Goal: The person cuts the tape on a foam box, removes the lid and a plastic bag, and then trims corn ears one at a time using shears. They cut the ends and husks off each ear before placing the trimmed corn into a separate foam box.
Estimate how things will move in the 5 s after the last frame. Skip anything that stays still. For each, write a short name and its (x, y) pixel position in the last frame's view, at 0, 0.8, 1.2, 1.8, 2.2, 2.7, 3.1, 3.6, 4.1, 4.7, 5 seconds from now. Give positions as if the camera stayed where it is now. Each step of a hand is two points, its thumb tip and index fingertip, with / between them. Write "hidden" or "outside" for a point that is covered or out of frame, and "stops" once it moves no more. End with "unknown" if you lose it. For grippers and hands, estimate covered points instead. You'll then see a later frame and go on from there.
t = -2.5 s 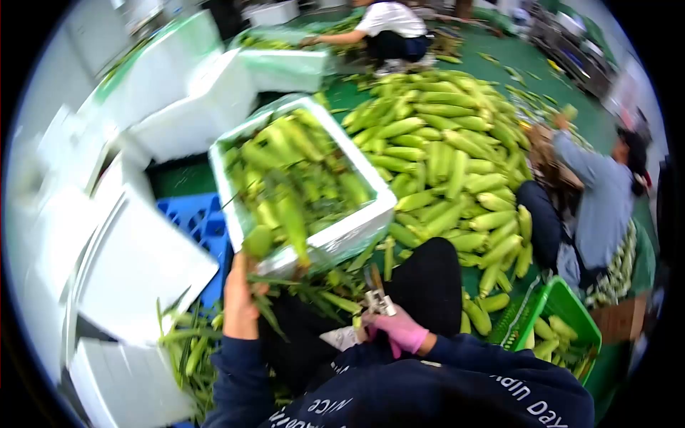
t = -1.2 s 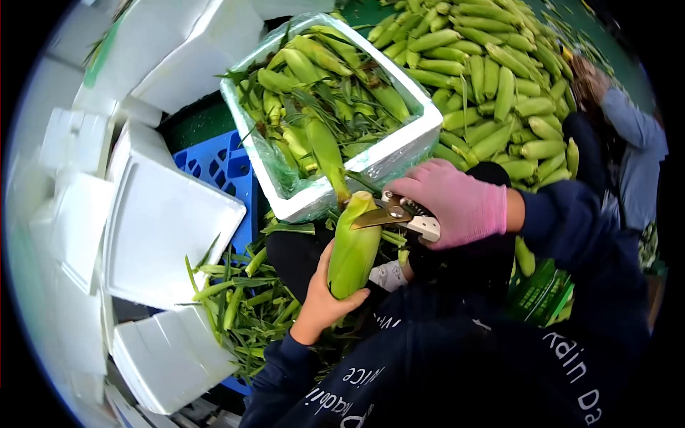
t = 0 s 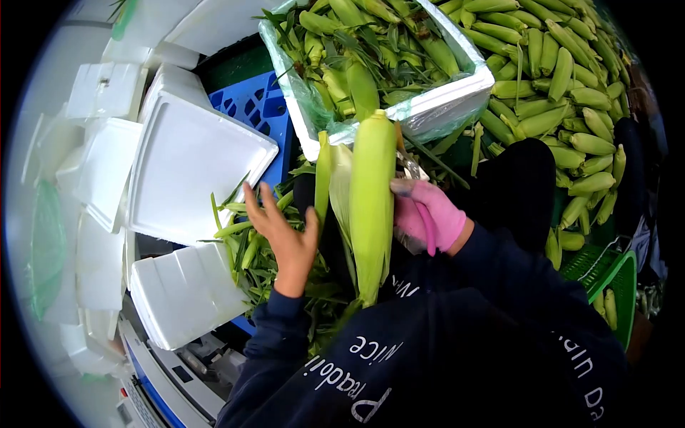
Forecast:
pruning shears with pink handles: (413, 182) (409, 224) (410, 233) (442, 192) (490, 185) (526, 145) (632, 94) (405, 165) (413, 200) (427, 215) (437, 208)
green ear of corn: (370, 203) (341, 239) (362, 261) (405, 232) (448, 186) (478, 168) (616, 59) hidden hidden hidden hidden
green ear of corn: (363, 90) (363, 90) (363, 90) (363, 90) (363, 90) (363, 90) (344, 93) (344, 145) (355, 208) (261, 210) (435, 194)
left hand: (299, 206)/(267, 185) (352, 217)/(342, 207) (378, 252)/(388, 242) (422, 256)/(401, 171) (451, 203)/(440, 166) (455, 144)/(459, 131) (349, 77)/(350, 87) (354, 181)/(323, 138) (365, 240)/(326, 183) (232, 225)/(236, 207) (416, 218)/(423, 197)
right hand: (393, 181)/(367, 182) (404, 248)/(403, 217) (420, 262)/(404, 229) (426, 224)/(419, 219) (465, 200)/(464, 170) (520, 156)/(505, 140) (621, 82)/(612, 79) (395, 198)/(400, 154) (411, 230)/(408, 215) (443, 200)/(426, 218) (463, 185)/(427, 214)

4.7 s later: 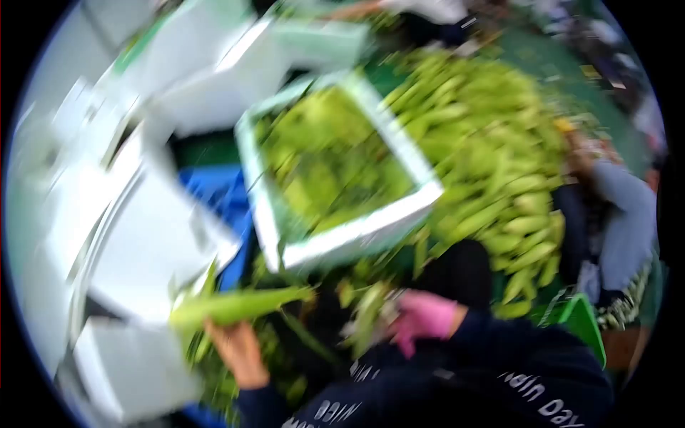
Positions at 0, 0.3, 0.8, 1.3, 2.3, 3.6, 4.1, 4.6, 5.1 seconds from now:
pruning shears with pink handles: (385, 314) (394, 307) (409, 295) (424, 283) (406, 323) (452, 264) (582, 171) (449, 268) (409, 258)
green ear of corn: (236, 307) (388, 294) (403, 268) (357, 299) (350, 339) (405, 289) (544, 160) hidden hidden
green ear of corn: hidden hidden hidden hidden (312, 199) (312, 199) (312, 199) (317, 167) (342, 279)
left hand: (207, 317)/(210, 300) (381, 316)/(386, 301) (387, 328)/(402, 300) (344, 287)/(364, 284) (358, 338)/(367, 320) (372, 264)/(374, 251) (285, 182)/(284, 177) (296, 143)/(303, 142) (360, 299)/(344, 272)
right hand: (399, 301)/(385, 316) (417, 288)/(390, 313) (416, 283)/(395, 287) (409, 304)/(413, 276) (401, 341)/(396, 326) (445, 267)/(437, 268) (571, 178)/(563, 165) (447, 272)/(436, 264) (410, 287)/(396, 242)

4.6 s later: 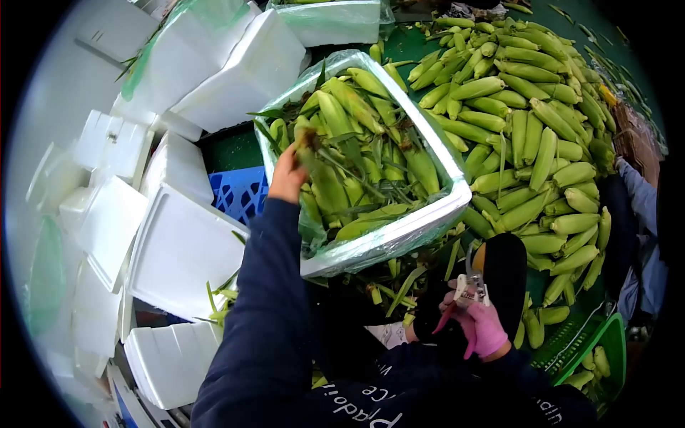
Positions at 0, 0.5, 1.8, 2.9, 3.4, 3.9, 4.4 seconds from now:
pruning shears with pink handles: (469, 292) (408, 300) (391, 331) (396, 338) (406, 318) (436, 334) (573, 245)
green ear of corn: (323, 177) (342, 308) (212, 336) (351, 339) (353, 338) (389, 348) (512, 234)
left hand: (303, 147)/(312, 143) (354, 333)/(350, 295) (230, 341)/(227, 330) (347, 330)/(364, 315) (362, 356)/(359, 324) (376, 380)/(381, 308) (325, 220)/(322, 208)
right hand: (464, 299)/(456, 284) (406, 330)/(396, 280) (389, 334)/(374, 327) (391, 363)/(392, 333) (395, 342)/(391, 332) (404, 357)/(404, 336) (564, 251)/(552, 239)

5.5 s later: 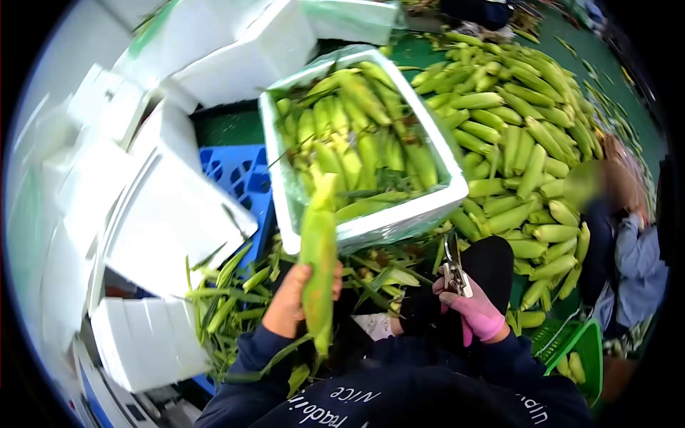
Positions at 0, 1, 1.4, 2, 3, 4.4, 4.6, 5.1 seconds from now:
pruning shears with pink handles: (455, 276) (380, 326) (411, 324) (444, 261) (416, 312) (423, 308) (428, 309) (449, 300)
green ear of corn: (318, 257) (332, 344) (329, 315) (344, 325) (366, 300) (387, 333) (390, 324) (404, 319)
left hand: (302, 267)/(333, 260) (308, 351)/(356, 343) (304, 294)/(339, 298) (329, 311)/(372, 300) (347, 272)/(374, 275) (394, 347)/(389, 304) (401, 329)/(382, 299) (381, 294)/(374, 263)
right hand: (443, 298)/(440, 272) (376, 345)/(376, 345) (401, 353)/(394, 340) (425, 270)/(431, 259) (399, 335)/(406, 296) (408, 329)/(405, 321) (405, 327)/(404, 308) (439, 309)/(427, 299)

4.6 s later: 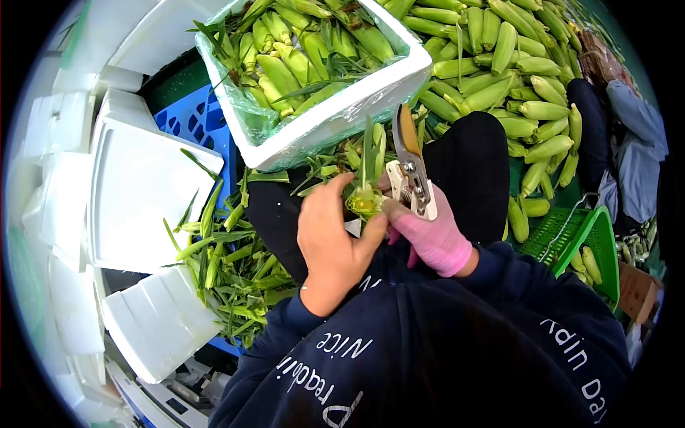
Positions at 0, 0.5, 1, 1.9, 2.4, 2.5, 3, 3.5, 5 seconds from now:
pruning shears with pink handles: (411, 180) (434, 161) (428, 179) (498, 110) (388, 182) (348, 193) (355, 218) (337, 227) (334, 203)
green ear of corn: (365, 202) (377, 191) (397, 219) hidden hidden hidden hidden hidden hidden
green ear of corn: (323, 96) (323, 96) (323, 96) (338, 87) (213, 142) (248, 184) (303, 244) (245, 217) (295, 252)
left hand: (382, 209)/(348, 175) (344, 167)/(330, 135) (378, 146)/(386, 132) (335, 96)/(330, 82) (177, 119)/(210, 103) (229, 166)/(249, 148) (303, 261)/(321, 231) (199, 203)/(219, 181) (257, 240)/(303, 222)
right hand: (388, 207)/(382, 184) (423, 174)/(405, 165) (424, 211)/(406, 201) (490, 116)/(478, 104) (377, 222)/(366, 175) (347, 232)/(332, 180) (366, 237)/(350, 214) (343, 259)/(325, 229) (350, 247)/(319, 221)

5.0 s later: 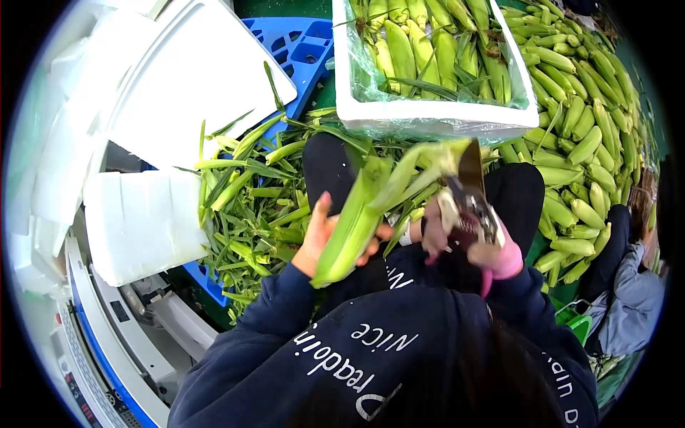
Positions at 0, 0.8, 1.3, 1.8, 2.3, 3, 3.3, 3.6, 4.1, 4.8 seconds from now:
pruning shears with pink handles: (468, 209) (429, 195) (480, 181) (517, 191) (502, 190) (607, 185) (653, 205) (549, 219) (533, 225) (475, 181)
green ear of corn: (351, 223) (352, 213) (398, 205) (428, 204) (466, 182) (564, 166) hidden hidden hidden hidden
green ear of corn: hidden hidden hidden hidden hidden hidden (403, 52) (427, 33) (474, 45) (403, 157)
left hand: (323, 193)/(376, 199) (368, 233)/(353, 185) (402, 220)/(405, 180) (330, 144)/(331, 160) (467, 195)/(445, 190) (455, 80)/(460, 91) (401, 41)/(391, 37) (432, 42)/(411, 29) (488, 63)/(467, 39) (413, 193)/(398, 149)
right hand: (474, 256)/(432, 213) (414, 223)/(403, 188) (460, 207)/(451, 196) (499, 204)/(490, 183) (476, 197)/(489, 174) (595, 187)/(583, 177) (647, 199)/(642, 183) (543, 219)/(539, 207) (521, 235)/(519, 217) (481, 210)/(483, 178)

